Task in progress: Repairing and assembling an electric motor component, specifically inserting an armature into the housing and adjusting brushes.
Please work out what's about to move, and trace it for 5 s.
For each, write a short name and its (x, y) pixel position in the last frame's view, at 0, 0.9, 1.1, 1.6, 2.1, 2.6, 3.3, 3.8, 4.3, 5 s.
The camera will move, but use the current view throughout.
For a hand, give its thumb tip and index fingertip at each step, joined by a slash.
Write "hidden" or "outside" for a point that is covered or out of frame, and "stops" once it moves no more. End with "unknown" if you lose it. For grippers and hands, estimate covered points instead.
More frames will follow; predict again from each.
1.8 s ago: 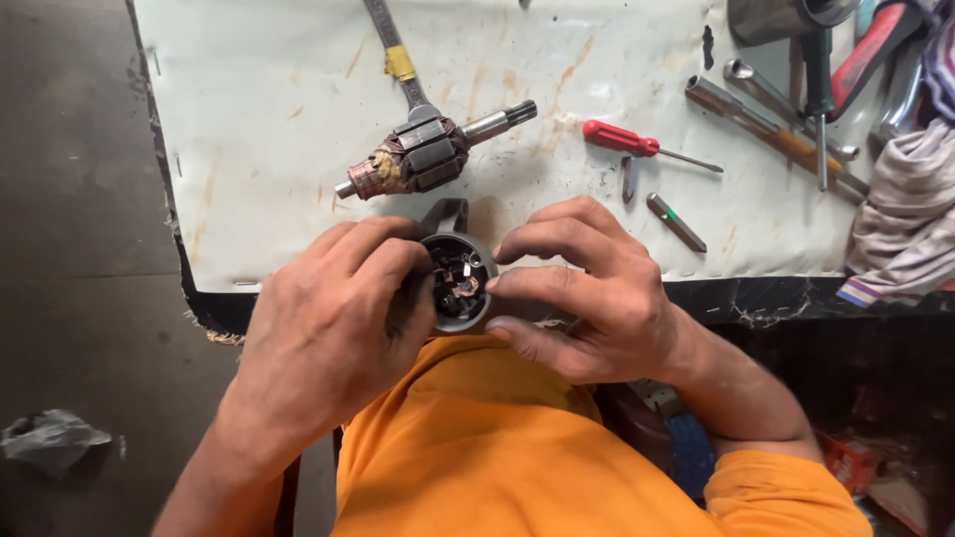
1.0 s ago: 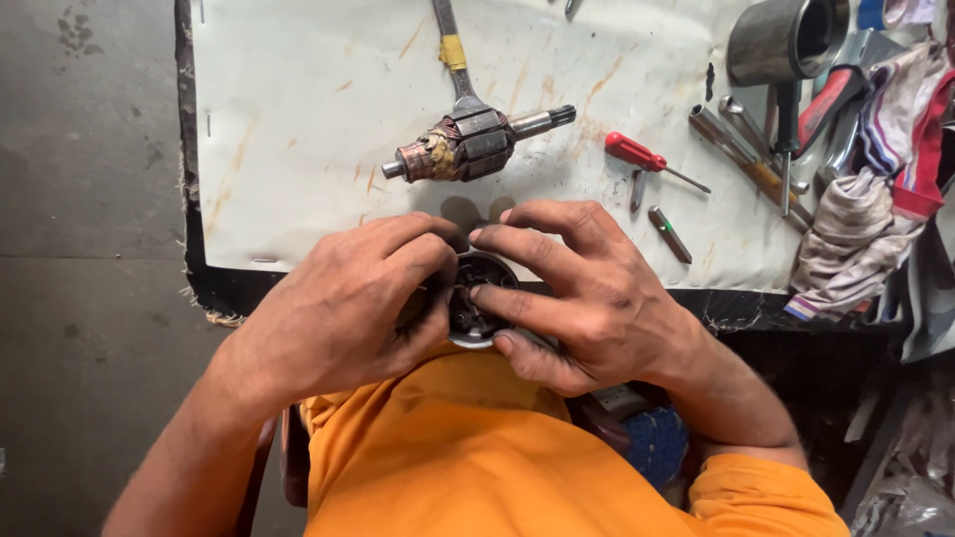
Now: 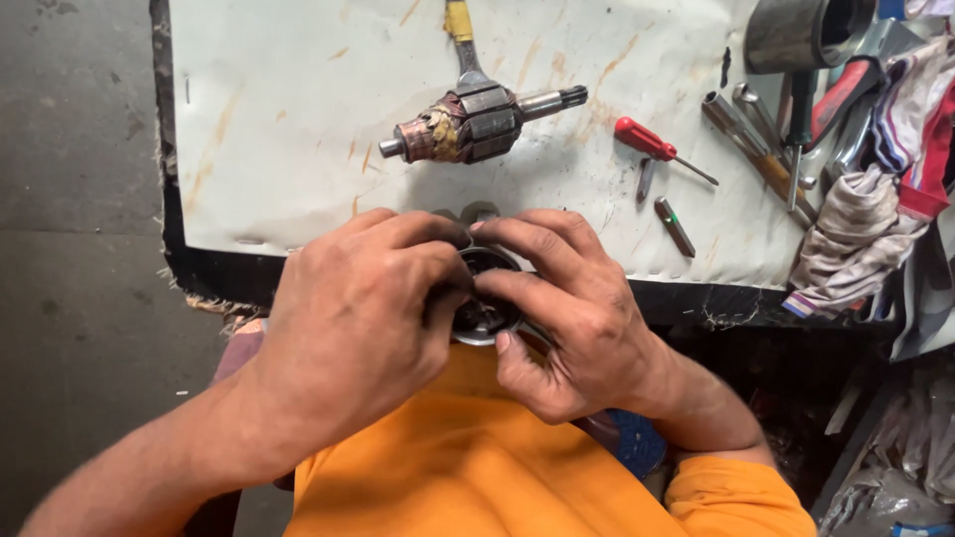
round grey metal motor end cap with brushes: (480, 294) (488, 291) (491, 293) (494, 294) (478, 285) (465, 280) (482, 298) (483, 289) (520, 286) (525, 277)
left hand: (453, 290)/(455, 282) (457, 280)/(449, 275) (461, 284)/(448, 278) (465, 293)/(458, 281) (458, 290)/(450, 269) (457, 293)/(440, 257) (460, 279)/(438, 240) (475, 270)/(451, 229) (516, 276)/(475, 236) (512, 288)/(514, 243)
right hand: (504, 341)/(485, 281) (512, 323)/(512, 249) (524, 311)/(516, 246) (499, 281)/(485, 218) (484, 297)/(475, 247) (487, 294)/(494, 262) (491, 283)/(484, 242) (500, 282)/(493, 251) (543, 337)/(549, 311) (522, 319)/(546, 301)

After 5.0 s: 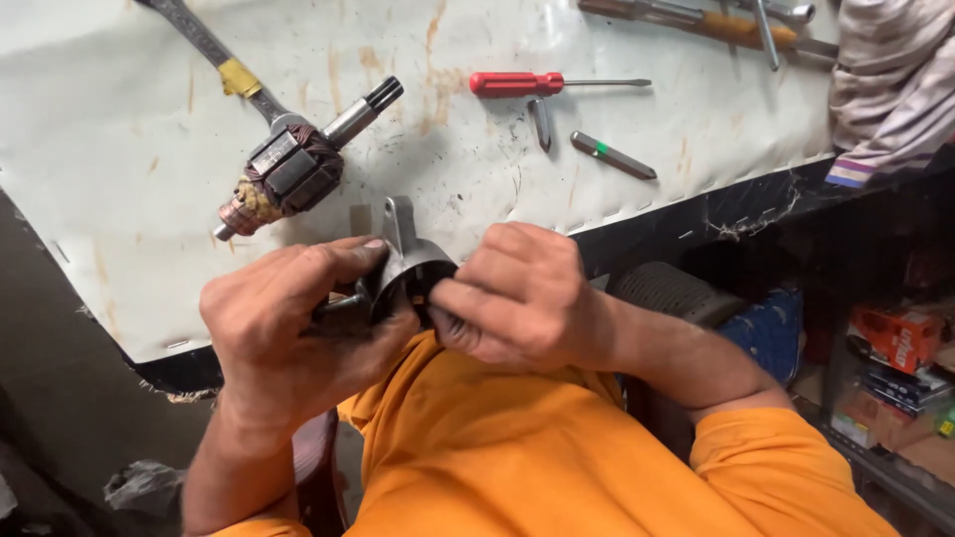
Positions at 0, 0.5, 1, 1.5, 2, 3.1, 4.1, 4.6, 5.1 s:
left hand: (401, 291)/(370, 255) (405, 287)/(370, 256) (413, 279)/(372, 250) (400, 272)/(372, 240) (405, 290)/(384, 248) (392, 269)/(371, 240) (393, 264)/(369, 236) (393, 264)/(376, 244) (388, 266)/(383, 248)
right hand: (430, 312)/(437, 289) (419, 296)/(436, 288) (427, 302)/(434, 279) (416, 297)/(429, 278) (435, 304)/(436, 295) (434, 296)/(414, 280) (433, 283)/(417, 270) (439, 290)/(422, 277) (442, 282)/(427, 269)

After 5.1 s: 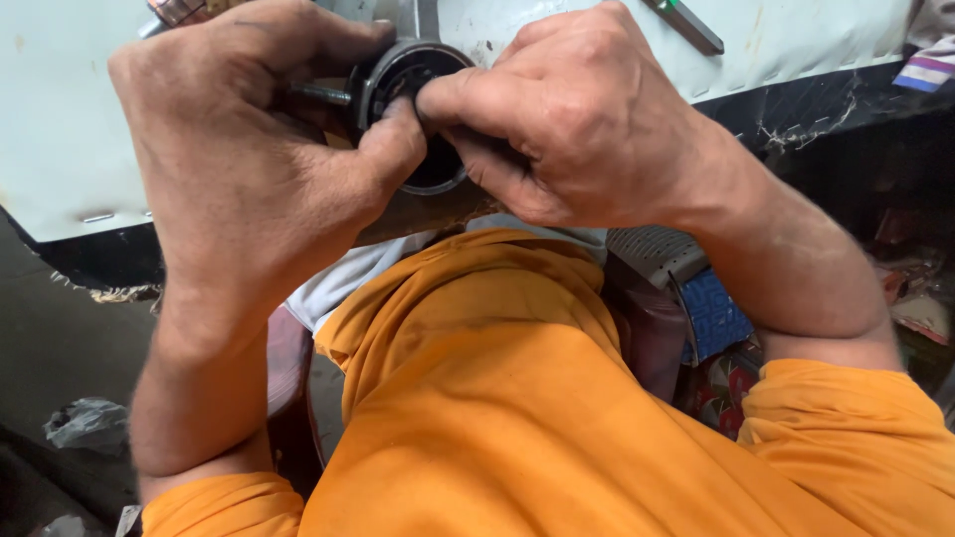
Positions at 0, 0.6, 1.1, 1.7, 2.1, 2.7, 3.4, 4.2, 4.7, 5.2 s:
round grey metal motor end cap with brushes: (415, 107) (413, 120) (408, 109) (429, 85) (407, 78) (376, 85) (438, 114) (407, 92) (445, 157) (449, 29)
left hand: (378, 94)/(370, 61) (388, 90)/(368, 52) (389, 86)/(368, 36) (394, 100)/(368, 66) (366, 58)/(368, 5) (351, 78)/outside (393, 145)/(392, 138) (365, 91)/(342, 66) (433, 201)/(403, 200) (402, 12)/outside
right hand: (452, 134)/(434, 104) (456, 146)/(441, 127) (445, 140)/(421, 118) (455, 142)/(448, 135) (443, 158)/(431, 152) (402, 170)/(398, 110) (420, 179)/(457, 145) (417, 170)/(449, 148) (476, 221)/(538, 190) (480, 104)/(477, 30)

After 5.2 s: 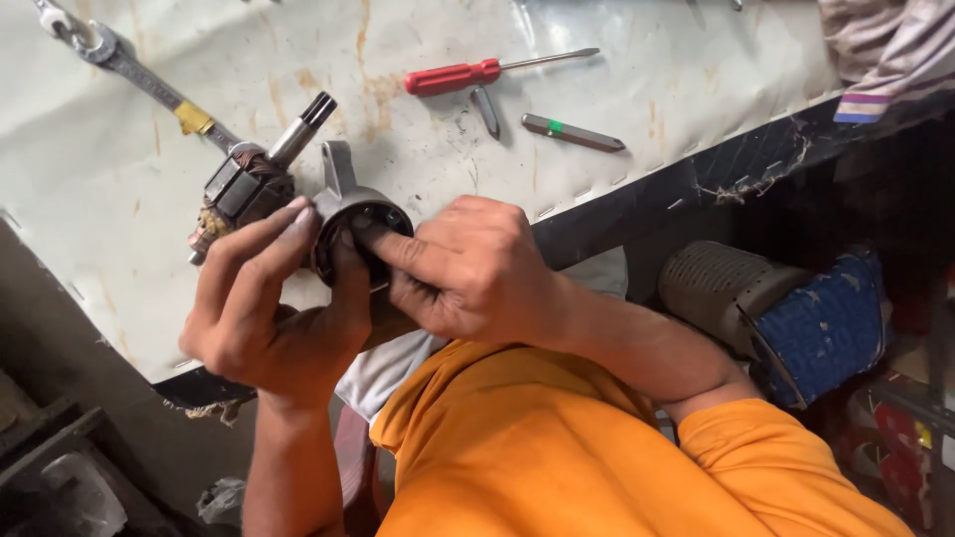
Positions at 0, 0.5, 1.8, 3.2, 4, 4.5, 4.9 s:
round grey metal motor end cap with brushes: (358, 231) (363, 228) (357, 245) (382, 221) (380, 150) (305, 150) (463, 239)
left hand: (330, 229)/(307, 218) (347, 204)/(329, 178) (340, 239)/(327, 216) (339, 237)/(333, 223) (352, 168)/(315, 183) (342, 162)/(240, 135) (453, 234)/(438, 199)
right hand: (398, 262)/(372, 229) (400, 261)/(387, 240) (403, 271)/(407, 260) (385, 299)/(382, 258) (449, 133)/(386, 103) (460, 118)/(393, 90) (581, 220)/(576, 191)

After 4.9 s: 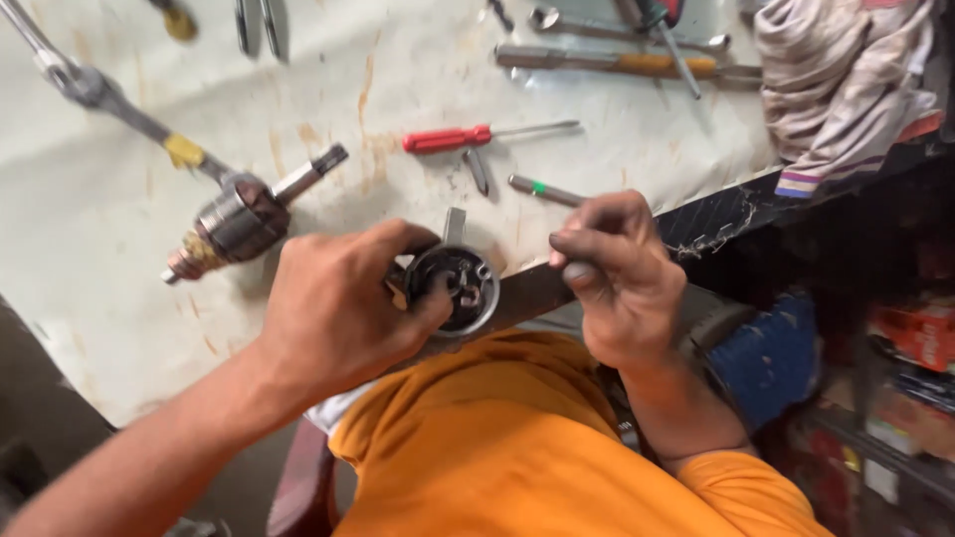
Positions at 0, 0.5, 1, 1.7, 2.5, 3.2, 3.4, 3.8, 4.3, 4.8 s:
round grey metal motor end cap with brushes: (451, 286) (434, 295) (431, 289) (438, 291) (442, 279) (437, 286) stops
left hand: (442, 281)/(428, 248) (432, 296)/(413, 268) (429, 294)/(409, 268) (424, 292)/(404, 276) (411, 281)/(403, 269) (431, 275)/(411, 251) (432, 274)/(406, 251) (425, 270)/(409, 248) stops
right hand: (560, 272)/(556, 246) (456, 324)/(457, 301) (464, 312)/(454, 296) (461, 307)/(463, 300) (459, 313)/(472, 309) (459, 309)/(447, 294) (464, 308)/(445, 292) (461, 313)/(452, 298) (455, 309)/(447, 282) (453, 313)/(443, 286)

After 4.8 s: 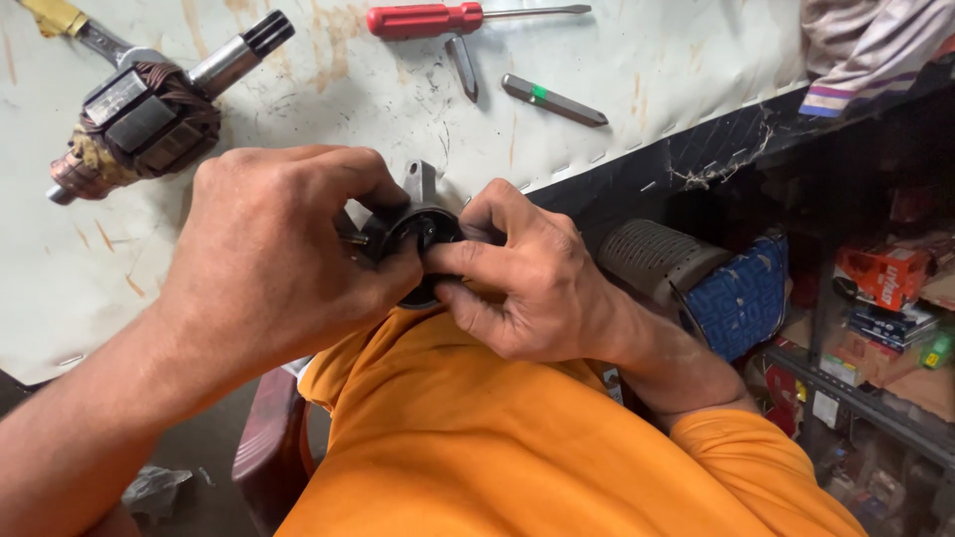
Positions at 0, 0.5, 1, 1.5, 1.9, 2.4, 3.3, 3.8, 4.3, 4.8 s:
round grey metal motor end cap with brushes: (419, 249) (419, 252) (421, 256) (416, 254) (419, 255) (415, 251) (411, 245) (418, 241) (420, 241) (392, 244)
left hand: (407, 242)/(385, 206) (407, 239)/(378, 207) (407, 239)/(379, 212) (405, 241)/(376, 215) (399, 238)/(372, 220) (393, 236)/(376, 212) (404, 240)/(372, 216) (398, 231)/(374, 220) (397, 235)/(376, 229) (388, 239)/(360, 219)
right hand: (444, 284)/(432, 252) (446, 280)/(434, 252) (470, 273)/(454, 243) (449, 269)/(453, 250) (431, 247)/(439, 225) (439, 258)/(430, 240) (439, 262)/(429, 253) (445, 258)/(433, 248) (443, 297)/(436, 260) (440, 286)/(416, 264)

